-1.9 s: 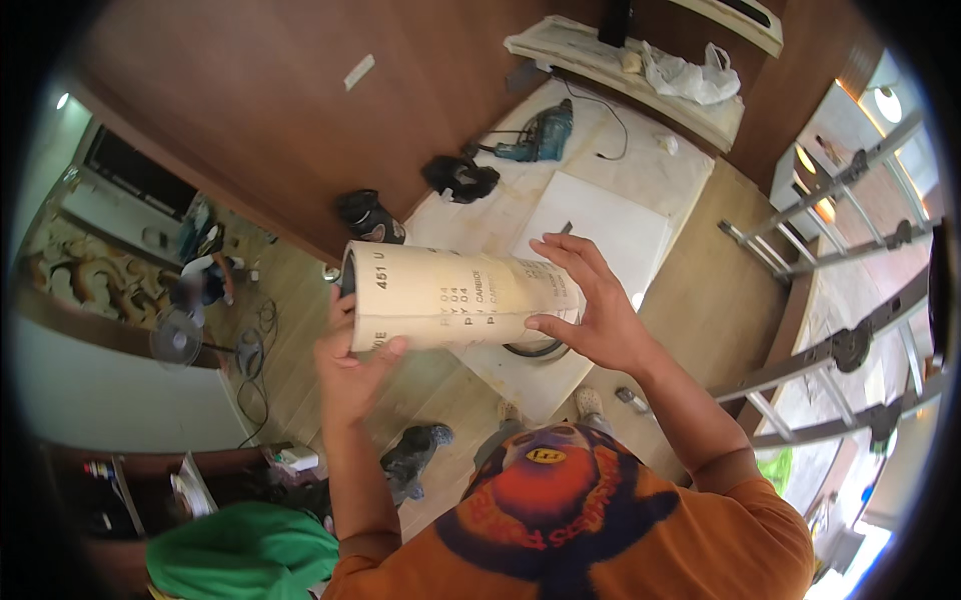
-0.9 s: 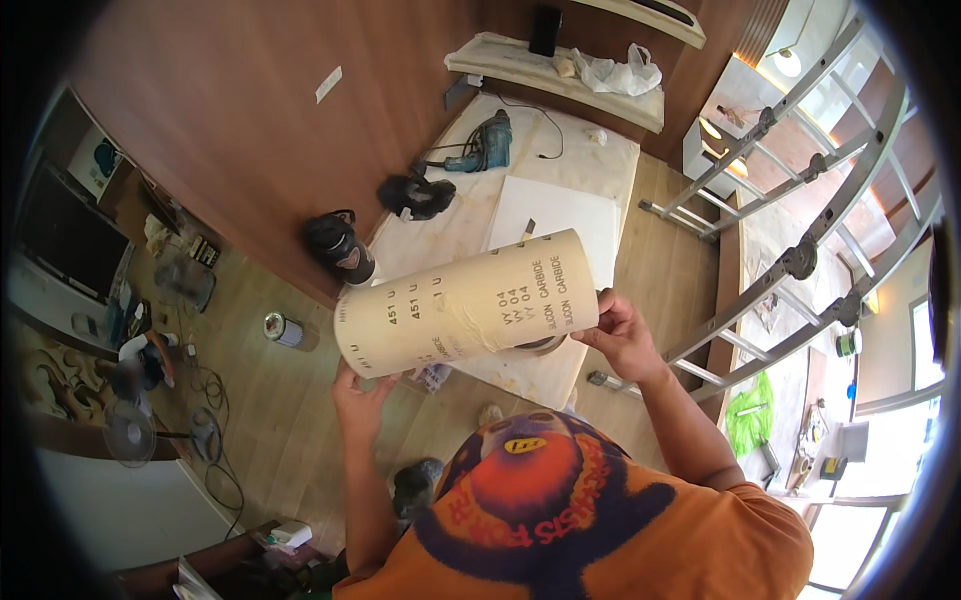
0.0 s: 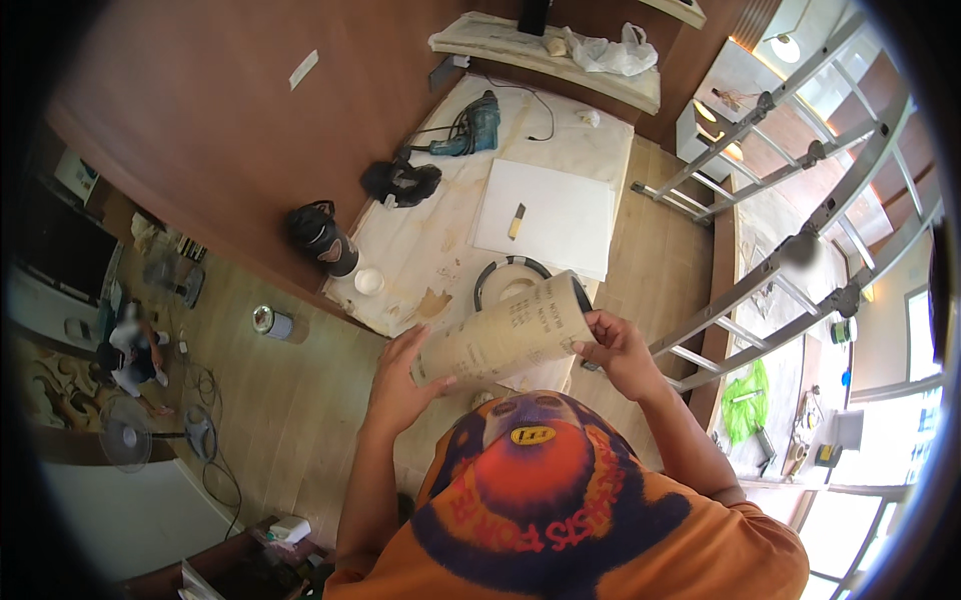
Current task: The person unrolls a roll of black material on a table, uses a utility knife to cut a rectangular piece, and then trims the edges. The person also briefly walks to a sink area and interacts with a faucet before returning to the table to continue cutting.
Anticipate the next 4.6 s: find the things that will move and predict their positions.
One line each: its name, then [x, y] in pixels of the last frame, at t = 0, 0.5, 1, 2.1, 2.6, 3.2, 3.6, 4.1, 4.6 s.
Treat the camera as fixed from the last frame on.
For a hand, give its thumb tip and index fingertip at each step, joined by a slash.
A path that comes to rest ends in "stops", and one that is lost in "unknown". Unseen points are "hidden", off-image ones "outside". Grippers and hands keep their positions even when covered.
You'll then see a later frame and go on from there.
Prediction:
sandpaper roll with beige printed backing: [503, 333] [426, 313] [394, 350] [411, 271] [464, 304] [474, 304] stops
small utility knife blade: [517, 220] [518, 214] [520, 208] [572, 279] [564, 298] [553, 326] [535, 336] [536, 339] [520, 345]
black and beige edge banding coils: [514, 285] [514, 285] [514, 285] [523, 293] [558, 195] stops
left hand: [451, 381]/[422, 324] [432, 329]/[347, 274] [322, 347]/[272, 344] [369, 245]/[347, 198] [410, 248]/[412, 244] [445, 241]/[429, 221] [463, 233]/[447, 217] [474, 232]/[456, 214] [466, 234]/[448, 217]
right hand: [572, 348]/[567, 331] [497, 258]/[478, 223] [508, 223]/[516, 213] [546, 296]/[560, 289] [575, 211]/[592, 215] [560, 332]/[549, 313] [543, 347]/[535, 323] [546, 353]/[540, 330] [534, 355]/[522, 335]

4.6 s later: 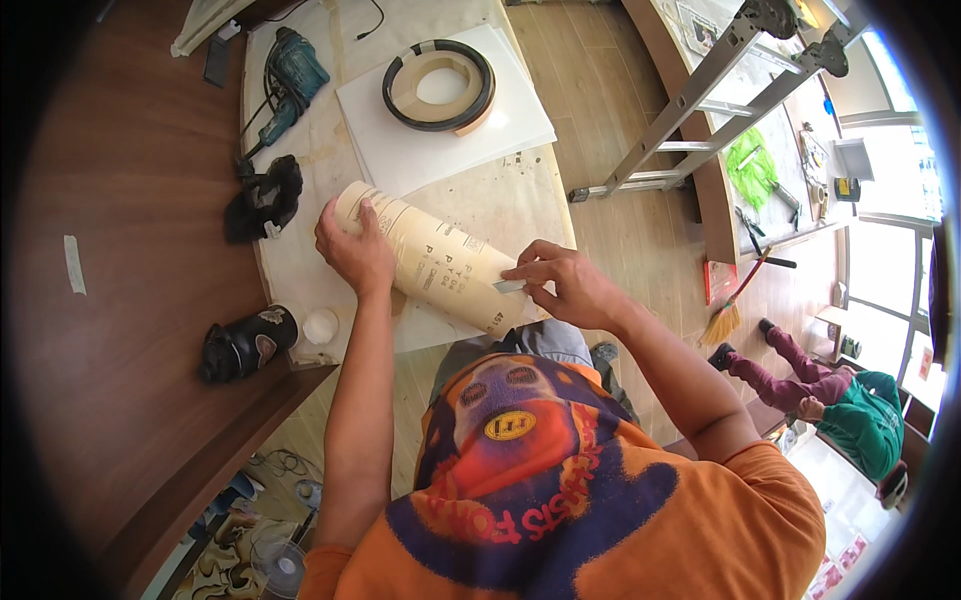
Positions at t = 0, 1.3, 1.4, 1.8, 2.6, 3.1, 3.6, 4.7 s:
sandpaper roll with beige printed backing: [437, 259] [431, 262] [430, 265] [423, 274] [428, 268] [439, 259] [444, 250] [429, 270]
small utility knife blade: [510, 285] [502, 279] [503, 282] [495, 254] [508, 244] [516, 237] [511, 305] [447, 195]
left hand: [366, 203]/[334, 200] [364, 208]/[331, 204] [360, 213]/[329, 208] [347, 231]/[323, 226] [357, 229]/[327, 224] [370, 210]/[337, 206] [378, 196]/[347, 193] [338, 232]/[339, 235]
right hand: [534, 289]/[506, 276] [521, 289]/[492, 274] [524, 285]/[498, 267] [482, 261]/[482, 259] [487, 258]/[490, 257] [495, 246]/[498, 241] [519, 296]/[495, 291] [436, 224]/[430, 218]

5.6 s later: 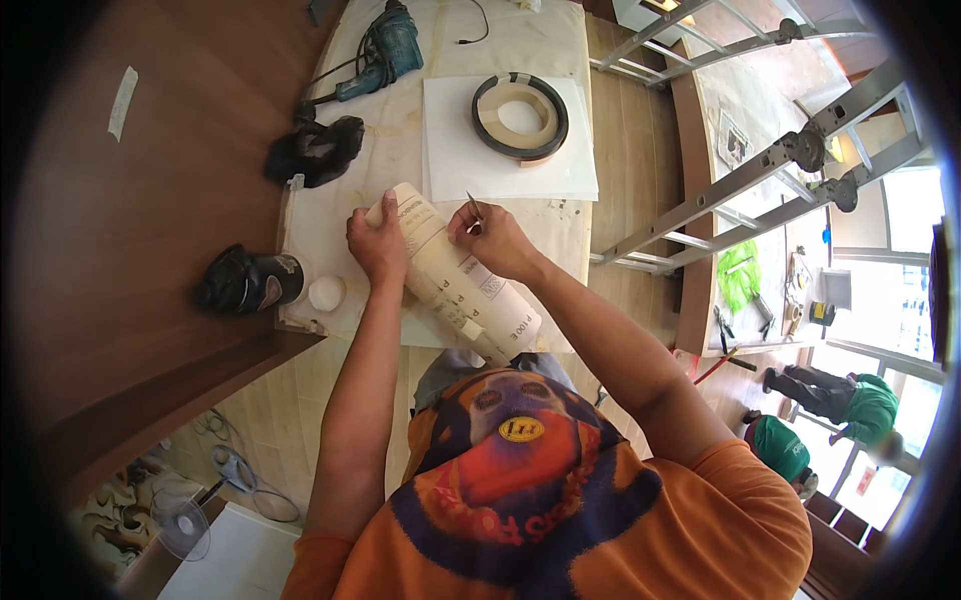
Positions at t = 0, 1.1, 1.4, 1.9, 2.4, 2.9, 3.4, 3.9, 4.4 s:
small utility knife blade: [475, 210] [458, 208] [467, 217] [459, 237] [449, 237] [456, 230] [448, 233] [463, 233] [451, 226]

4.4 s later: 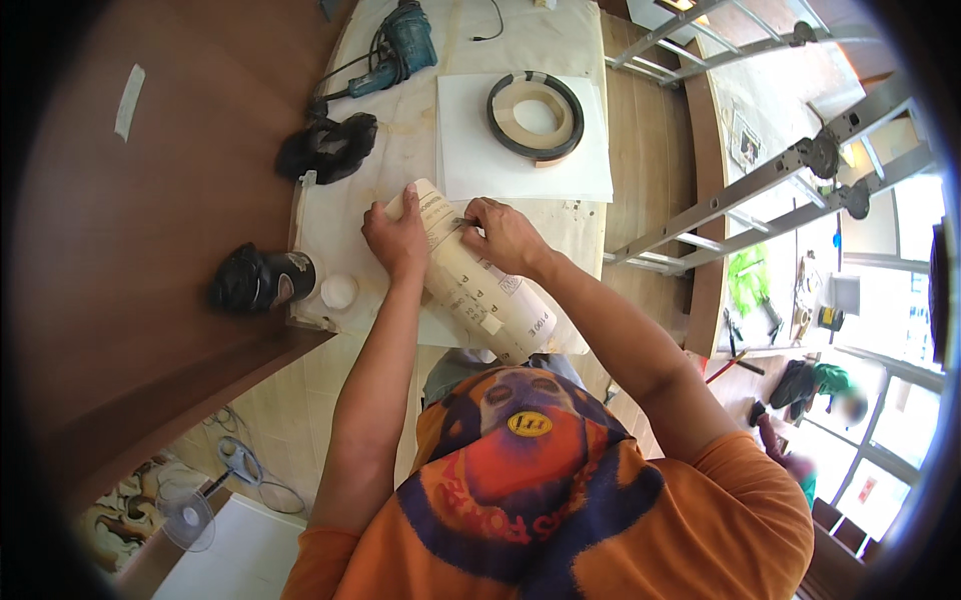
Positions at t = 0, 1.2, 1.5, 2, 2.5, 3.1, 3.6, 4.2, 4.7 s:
sandpaper roll with beige printed backing: [473, 276] [482, 245] [479, 268] stops
small utility knife blade: [466, 225] [467, 282] [520, 252] [453, 207] [449, 207] [446, 207] [456, 191] [474, 191] [447, 215]
left hand: [412, 187]/[392, 207] [439, 172]/[418, 191] [422, 187]/[420, 202] [405, 209]/[409, 211] [406, 206]/[409, 210] [407, 208]/[409, 210] [414, 201]/[416, 207] [431, 186]/[427, 193] [432, 187]/[427, 194]
right hand: [470, 233]/[472, 221] [474, 290]/[466, 272] [502, 257]/[491, 231] [453, 207]/[447, 202] [453, 206]/[445, 202] [451, 205]/[446, 204] [445, 209]/[457, 207] [458, 205]/[469, 202] [445, 220]/[448, 209]

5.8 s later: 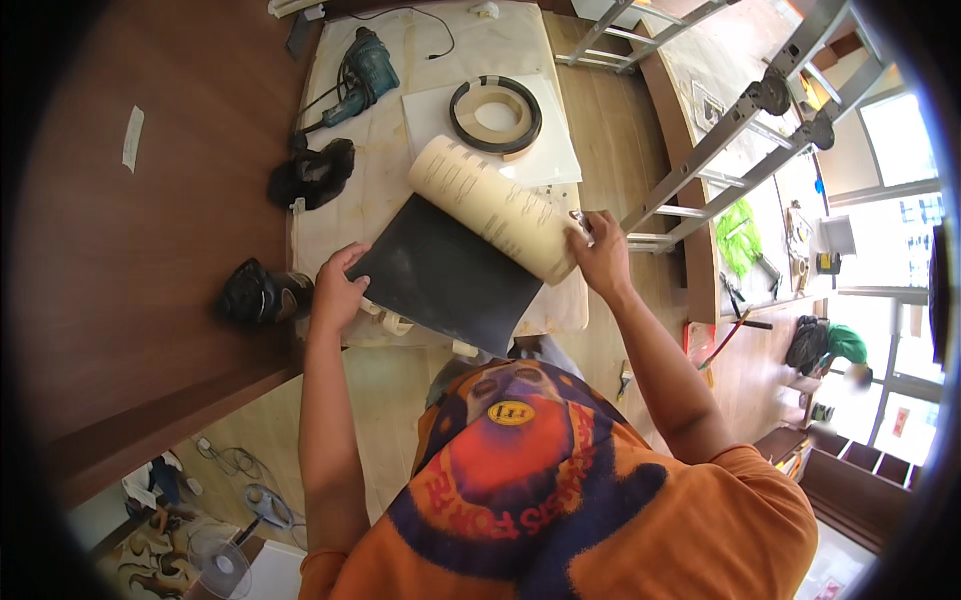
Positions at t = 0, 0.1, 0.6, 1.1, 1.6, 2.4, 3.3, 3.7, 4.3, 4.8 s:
sandpaper roll with beige printed backing: [488, 217] [497, 209] [499, 200] [506, 195] [484, 212] [479, 202] [487, 232] [486, 254] [469, 261] [467, 265]
small utility knife blade: [581, 220] [586, 218] [588, 229] [588, 234] [555, 272] [541, 262] [558, 284] [589, 289] hidden hidden
left hand: [364, 280]/[365, 245] [365, 276]/[368, 251] [365, 274]/[367, 267] [398, 249]/[392, 228] [415, 232]/[402, 174] [389, 217]/[383, 180] [372, 233]/[371, 219] [380, 256]/[382, 238] [391, 243]/[383, 238] [407, 223]/[403, 222]
right hand: [565, 232]/[579, 215] [569, 228]/[583, 211] [554, 252]/[586, 205] [561, 229]/[573, 227] [531, 275]/[538, 261] [527, 267]/[535, 260] [546, 291]/[554, 267] [573, 283]/[573, 270] [519, 256]/[505, 234] [426, 229]/[425, 213]

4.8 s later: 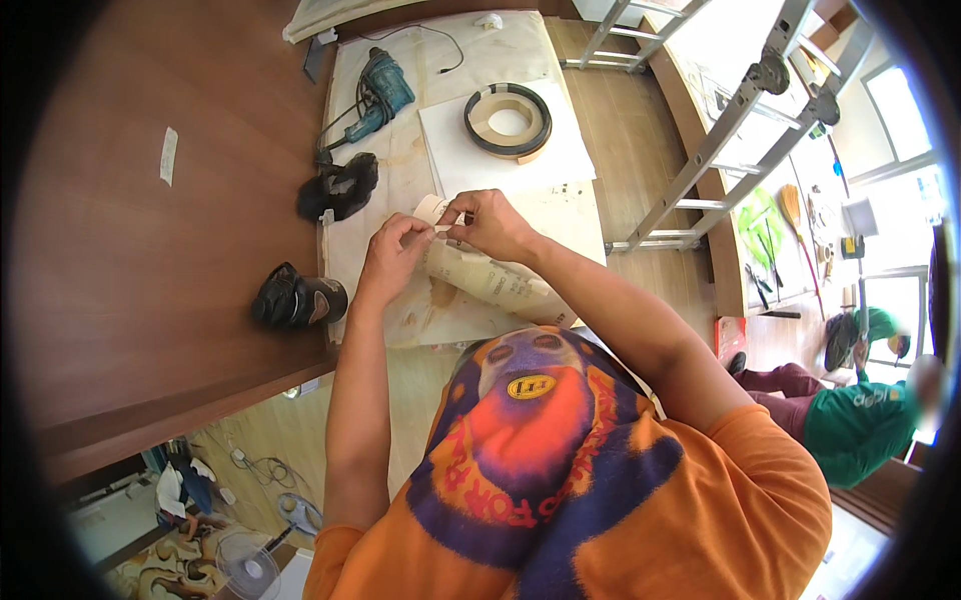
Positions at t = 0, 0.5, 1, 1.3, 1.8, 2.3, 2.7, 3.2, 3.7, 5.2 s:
sandpaper roll with beige printed backing: [488, 270] [463, 263] [451, 244] [475, 262] [479, 264] [487, 270] [487, 266] [492, 258] [495, 260] [485, 280]
small utility knife blade: hidden hidden hidden [479, 180] [483, 188] [469, 206] [469, 197] [473, 191] [501, 188] [511, 212]
left hand: [429, 233]/[425, 233] [447, 214]/[440, 222] [445, 206]/[440, 218] [427, 255]/[423, 258] [413, 279]/[415, 256] [433, 266]/[442, 236] [442, 251]/[439, 246] [436, 248]/[443, 233] [433, 272]/[440, 262] [461, 262]/[452, 244]
right hand: [446, 237]/[444, 222] [467, 244]/[456, 236] [464, 281]/[449, 271] [458, 204]/[467, 205] [463, 223]/[470, 206] [457, 238]/[466, 225] [452, 223]/[466, 217] [446, 215]/[465, 218] [478, 211]/[481, 212] [482, 253]/[482, 252]

